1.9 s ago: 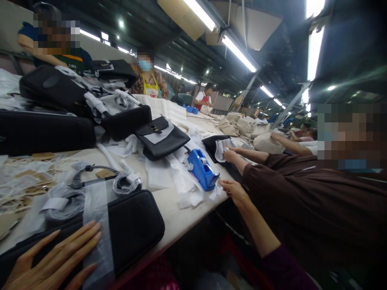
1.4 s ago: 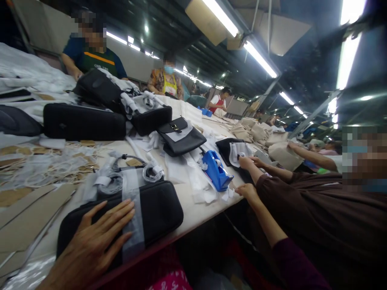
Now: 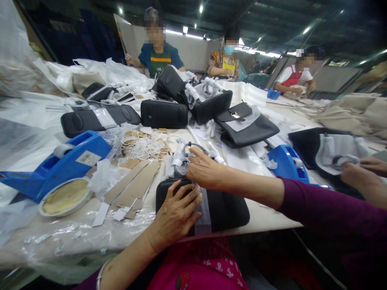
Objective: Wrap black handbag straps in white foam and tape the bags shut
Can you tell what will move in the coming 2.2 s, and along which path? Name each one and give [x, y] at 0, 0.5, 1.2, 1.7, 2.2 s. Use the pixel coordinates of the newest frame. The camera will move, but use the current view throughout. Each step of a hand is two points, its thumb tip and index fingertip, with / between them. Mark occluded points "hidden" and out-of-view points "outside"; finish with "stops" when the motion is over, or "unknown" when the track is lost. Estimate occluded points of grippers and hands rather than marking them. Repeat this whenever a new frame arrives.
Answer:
black handbag with translucent band: [203, 206] [203, 206] [203, 206] [203, 206] [211, 199]
piece of clear tape: [187, 160] [187, 147] hidden hidden hidden
left hand: [201, 213]/[206, 198] [200, 211]/[206, 198] [184, 169]/[189, 168] [183, 165]/[183, 159] [168, 185]/[163, 179]
right hand: [192, 175]/[196, 178] [194, 153]/[194, 148] [201, 182]/[193, 177] [197, 182]/[190, 172] [244, 182]/[238, 173]

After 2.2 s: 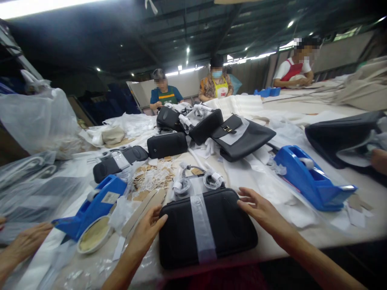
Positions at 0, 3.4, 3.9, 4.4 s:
black handbag with translucent band: [207, 224] hidden [79, 158] [85, 151]

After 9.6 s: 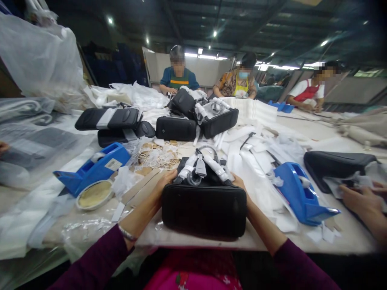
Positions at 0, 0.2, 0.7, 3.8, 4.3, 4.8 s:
black handbag with buckled flap: [204, 200] [206, 198] [204, 198] [190, 193] stops
white foam sheet: hidden hidden hidden hidden [259, 183] [264, 257]
right hand: [224, 180]/[223, 176] [230, 184]/[227, 179] [250, 184]/[236, 183] [290, 91]/[291, 93] [322, 168]/[322, 150] [337, 243]/[303, 222]

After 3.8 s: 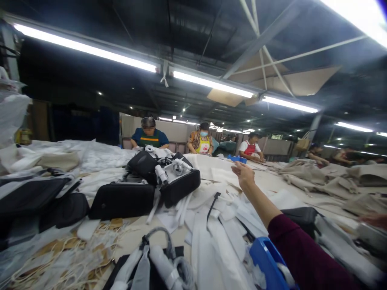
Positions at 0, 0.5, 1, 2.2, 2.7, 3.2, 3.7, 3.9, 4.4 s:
right hand: [234, 162]/[236, 163] outside/[283, 260] unknown

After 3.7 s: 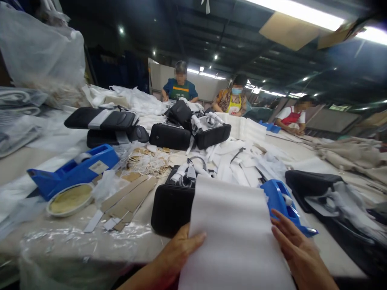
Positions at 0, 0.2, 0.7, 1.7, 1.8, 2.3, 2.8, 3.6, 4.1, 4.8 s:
black handbag with buckled flap: [174, 203] [174, 203] [174, 203] [174, 203] [174, 203] [174, 203] [174, 203] [187, 206] stops
white foam sheet: [233, 238] [243, 235] [233, 232] [263, 257] [256, 257] [234, 246] [267, 213] [250, 191] [247, 193] [252, 178]
left hand: [207, 236]/[210, 225] [221, 242]/[222, 223] [242, 251]/[235, 214] [227, 243]/[228, 225] [225, 245]/[227, 226] [220, 237]/[227, 218] [225, 182]/[231, 187] [204, 178]/[215, 178] [202, 174]/[212, 173] [217, 177]/[223, 165]
right hand: [271, 223]/[277, 210] [261, 230]/[260, 217] [246, 238]/[240, 214] [327, 230]/[295, 197] [302, 218]/[315, 191] [249, 249]/[243, 220] [263, 203]/[259, 198] [236, 178]/[232, 173] [233, 181]/[229, 175] [241, 159]/[241, 159]

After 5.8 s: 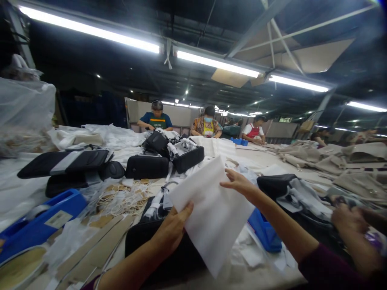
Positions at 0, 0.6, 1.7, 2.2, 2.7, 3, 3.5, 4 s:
black handbag with buckled flap: [154, 232] [154, 232] [167, 234] [166, 233] [166, 236] [167, 238] [167, 241] [167, 242]
white foam sheet: [213, 211] [222, 208] [216, 199] [216, 207] [194, 208] [174, 210] hidden hidden
left hand: [194, 202]/[194, 195] [213, 207]/[214, 190] [183, 206]/[190, 195] [179, 205]/[188, 191] [177, 205]/[188, 191] [156, 198]/[151, 201] [156, 212]/[155, 217] [153, 207]/[155, 211]
right hand: [221, 186]/[222, 175] [219, 200]/[217, 195] [208, 192]/[200, 187] [202, 206]/[199, 205] unknown

